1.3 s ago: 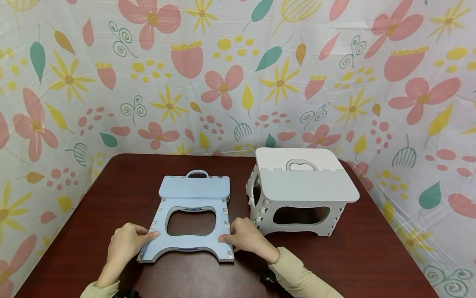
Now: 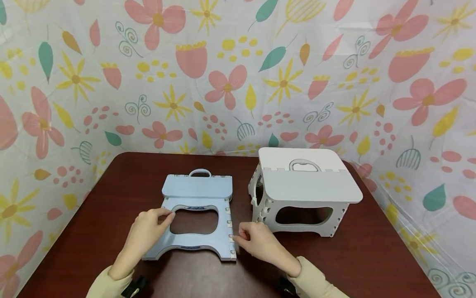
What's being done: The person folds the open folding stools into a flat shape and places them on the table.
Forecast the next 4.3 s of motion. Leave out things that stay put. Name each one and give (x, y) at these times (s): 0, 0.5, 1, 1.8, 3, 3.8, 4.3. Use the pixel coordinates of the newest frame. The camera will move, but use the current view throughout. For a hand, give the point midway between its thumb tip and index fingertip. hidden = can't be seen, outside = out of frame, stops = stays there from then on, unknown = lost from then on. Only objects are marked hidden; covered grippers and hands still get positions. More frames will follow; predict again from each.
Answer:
left hand: (182, 214) (223, 221) (247, 229) (260, 220) (268, 217) stops
right hand: (248, 239) (268, 252) (287, 257) (321, 250) (332, 222) (329, 218) (328, 218)

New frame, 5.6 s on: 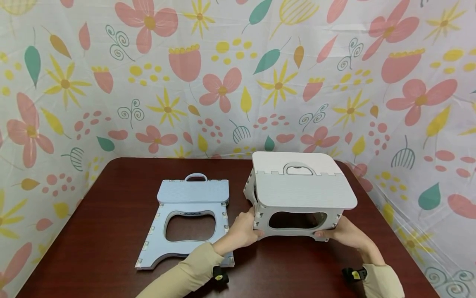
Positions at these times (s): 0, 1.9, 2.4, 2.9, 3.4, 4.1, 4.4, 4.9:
white folding stool: (300, 194) (300, 194) (299, 194) (299, 194) (300, 194) (299, 195) (299, 194) (306, 203)
right hand: (325, 224) (323, 219) (321, 217) (322, 217) (322, 218) (322, 217) (322, 217) (315, 222)

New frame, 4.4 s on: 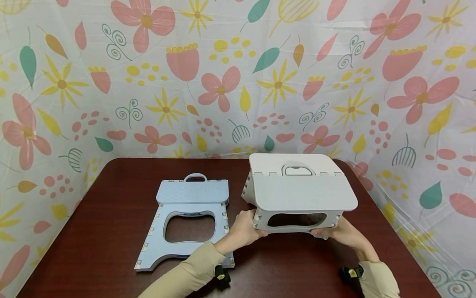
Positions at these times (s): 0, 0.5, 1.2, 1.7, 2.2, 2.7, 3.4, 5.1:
white folding stool: (300, 195) (306, 203) (304, 200) (303, 200) (303, 199) (303, 200) (303, 200) (305, 203)
left hand: (273, 225) (272, 223) (272, 225) (272, 224) (273, 227) (269, 227) (266, 227) (266, 231)
right hand: (322, 217) (316, 222) (315, 224) (315, 225) (315, 224) (320, 225) (327, 231) (328, 232)

